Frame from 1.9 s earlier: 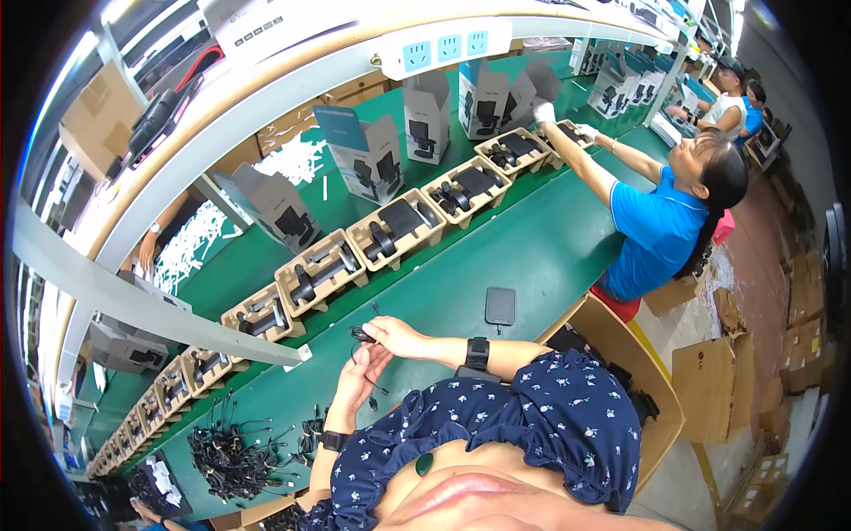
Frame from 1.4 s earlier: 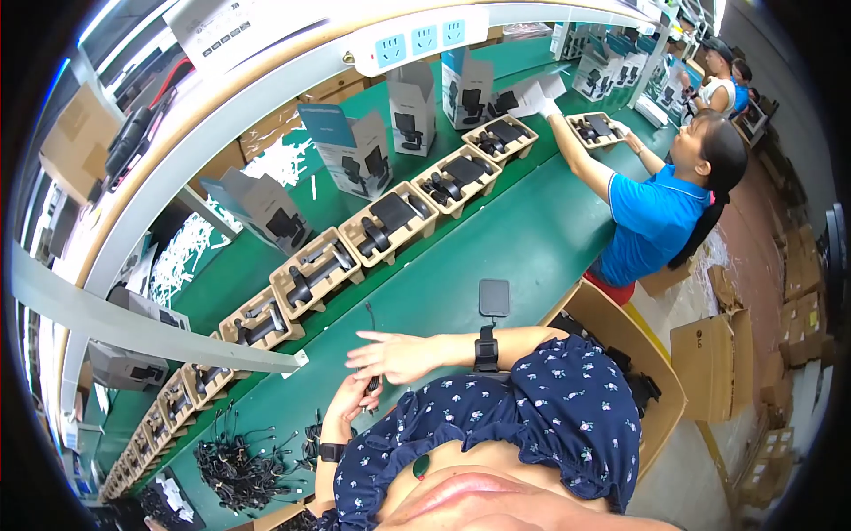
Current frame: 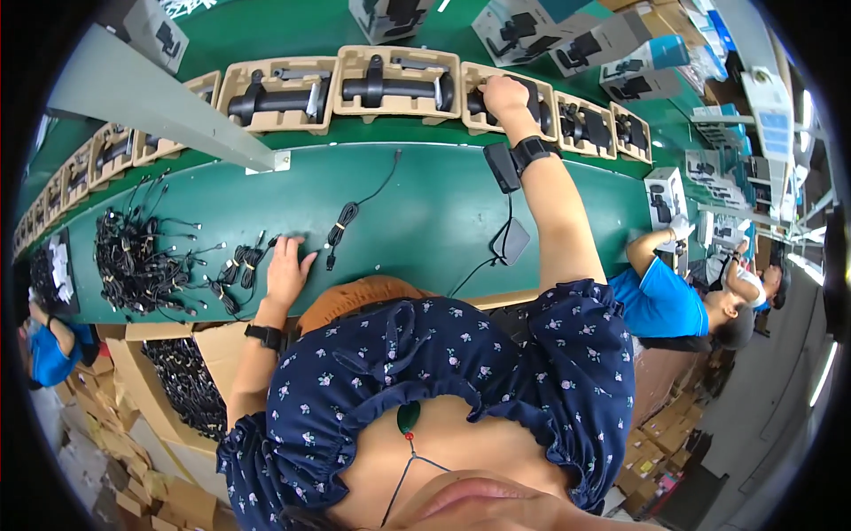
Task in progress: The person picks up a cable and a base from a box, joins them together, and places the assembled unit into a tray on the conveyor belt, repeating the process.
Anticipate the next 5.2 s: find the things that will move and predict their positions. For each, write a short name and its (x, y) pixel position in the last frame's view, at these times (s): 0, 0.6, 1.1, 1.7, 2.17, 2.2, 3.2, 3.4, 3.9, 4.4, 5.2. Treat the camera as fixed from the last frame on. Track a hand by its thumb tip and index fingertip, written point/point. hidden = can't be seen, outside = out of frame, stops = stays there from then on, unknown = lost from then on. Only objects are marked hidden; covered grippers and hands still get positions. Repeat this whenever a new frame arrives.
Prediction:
bundled black USB cable: (343, 223) (343, 225) (343, 225) (333, 223) (327, 221) (326, 221) (343, 180) (345, 186) (335, 207) (336, 209) (344, 208)
flat black square base: (511, 242) (511, 242) (511, 242) (511, 242) (482, 240) (476, 244) (386, 203) (411, 178) (470, 89) stops
left hand: (313, 252)/(303, 239) (340, 249)/(331, 232) (340, 249)/(333, 229) (328, 246)/(322, 226) (320, 243)/(315, 223) (320, 243)/(315, 223) (347, 203)/(341, 194) (344, 206)/(340, 199) (326, 221)/(321, 214) (328, 224)/(324, 218) (335, 220)/(331, 213)
right hand: (485, 89)/(497, 92) (480, 87)/(493, 88) (488, 95)/(489, 90) (494, 129)/(513, 115) (474, 242)/(505, 224) (475, 241)/(504, 225) (398, 200)/(399, 185) (423, 181)/(430, 165) (487, 77)/(490, 71) (493, 88)/(504, 72) (517, 105)/(518, 94)

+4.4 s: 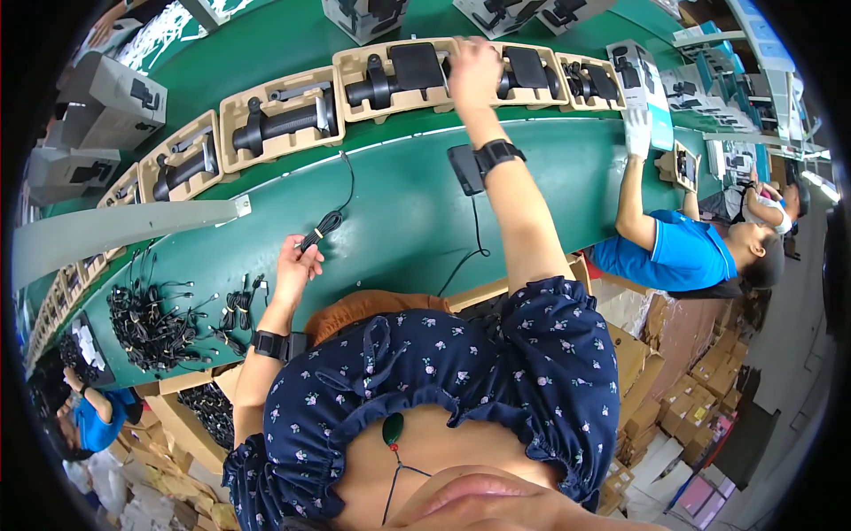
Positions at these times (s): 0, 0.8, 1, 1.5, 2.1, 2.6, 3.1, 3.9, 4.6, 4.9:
bundled black USB cable: (323, 228) (331, 227) (325, 228) (328, 201) (364, 165) (426, 61) (438, 60) (458, 60) hidden hidden
left hand: (317, 246)/(311, 241) (321, 242)/(316, 235) (316, 240)/(312, 233) (371, 267)/(372, 255) (295, 246)/(292, 237) (241, 296)/(229, 290) (240, 296)/(228, 290) (240, 300)/(228, 293) (237, 298)/(226, 292) (231, 303)/(223, 296)
right hand: (458, 60)/(465, 40) (493, 72)/(490, 60) (441, 102)/(442, 81) (344, 177)/(325, 176) (377, 170)/(377, 156) (434, 58)/(437, 59) (445, 50)/(445, 46) (458, 48)/(471, 59) (462, 52)/(466, 52) (438, 65)/(445, 57)

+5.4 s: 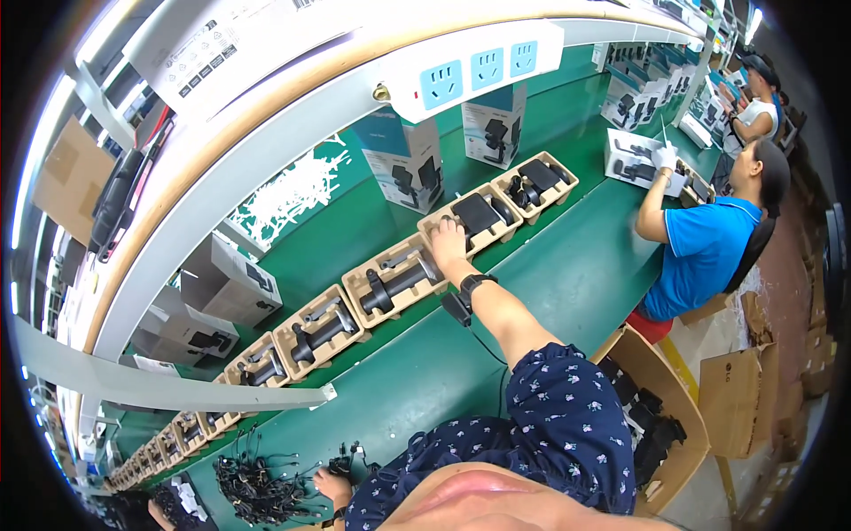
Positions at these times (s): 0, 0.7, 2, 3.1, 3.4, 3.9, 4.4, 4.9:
bundled black USB cable: (339, 466) (348, 451) (339, 448) (328, 439) (334, 445) (356, 457) (343, 422) (354, 431)
flat black square base: hidden hidden hidden hidden hidden hidden (599, 410) (512, 369)
flat black square base: hidden hidden hidden hidden hidden hidden (577, 412) (505, 381)
flat black square base: hidden hidden hidden hidden hidden hidden (550, 433) (470, 403)
left hand: (336, 474)/(326, 468) (347, 459)/(337, 455) (342, 449)/(333, 441) (319, 445)/(313, 437) (328, 451)/(321, 440) (349, 464)/(345, 452) (349, 424)/(339, 421) (367, 431)/(360, 428)
right hand: (440, 236)/(440, 229) (483, 278)/(483, 259) (522, 422)/(530, 421) (613, 470)/(617, 481) (570, 438)/(580, 452) (563, 402)/(581, 422) (598, 412)/(607, 407) (523, 376)/(538, 356)

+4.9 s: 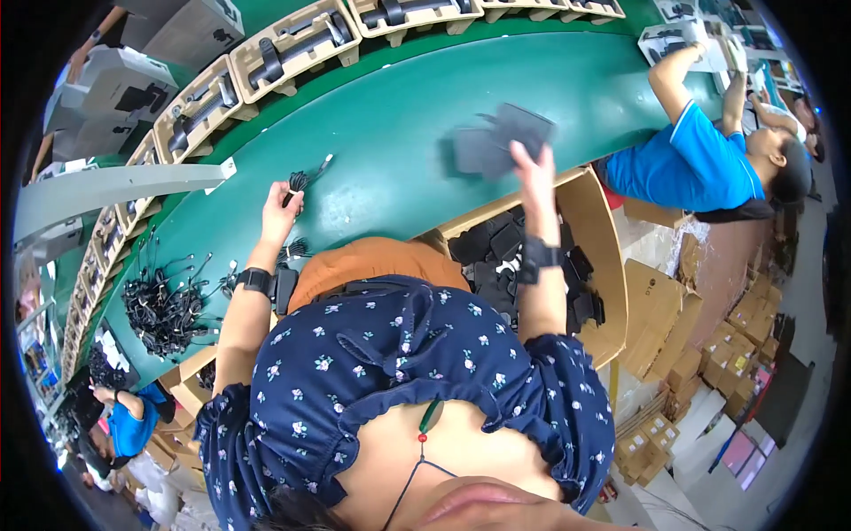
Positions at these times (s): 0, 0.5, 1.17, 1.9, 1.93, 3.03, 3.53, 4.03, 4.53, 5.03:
bundled black USB cable: (295, 186) (274, 210) (253, 253) (265, 219) (266, 214) (317, 143) (353, 232) outside outside outside
flat black square base: (524, 130) (467, 105) (449, 120) outside outside outside stops
flat black square base: (493, 149) (460, 148) stops
flat black square base: (471, 151) (443, 151) stops
bundled black USB cable: (294, 250) (294, 250) (294, 250) (294, 250) (294, 250) (294, 250) (294, 250) (279, 216) (276, 232) (274, 238)
left hand: (303, 193)/(294, 189) (285, 215)/(276, 212) (262, 254)/(249, 251) (269, 231)/(261, 224) (271, 227)/(264, 219) (314, 196)/(313, 182) (349, 212)/(366, 221) (284, 242)/(264, 226) (277, 251)/(259, 237) (276, 254)/(259, 240)
right hand: (522, 147)/(535, 135) (482, 110)/(488, 98) (450, 123)/(440, 88) outside outside (312, 155)/(303, 150) (363, 233)/(330, 212) outside outside outside

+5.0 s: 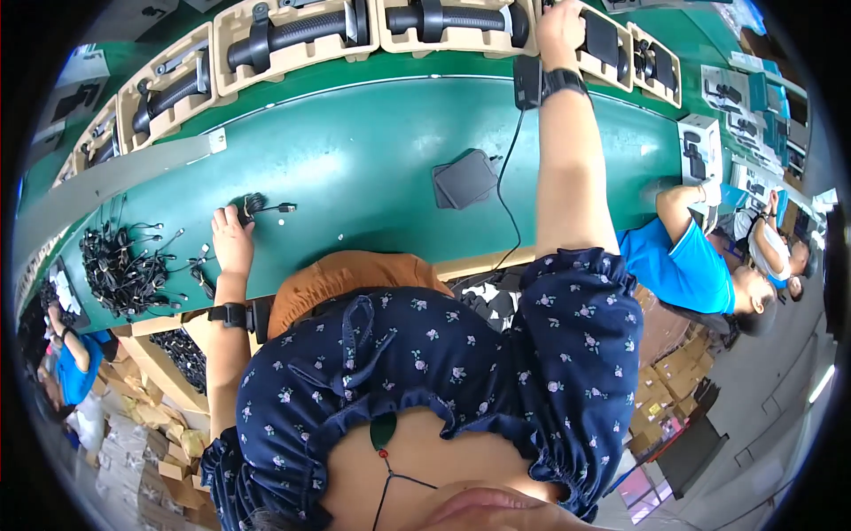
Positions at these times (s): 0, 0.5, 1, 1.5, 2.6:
flat black square base: (468, 178) (460, 164) (475, 108) (525, 16) hidden
bundled black USB cable: (250, 207) (251, 194) (245, 202) (259, 193) (260, 268)
left hand: (249, 225)/(234, 209) (252, 210)/(239, 192) (242, 220)/(233, 207) (251, 212)/(247, 192) (329, 222)/(332, 233)
right hand: (551, 7)/(561, 7) (476, 173)/(453, 131) (490, 97)/(497, 85) (539, 6)/(551, 3) (331, 227)/(294, 212)

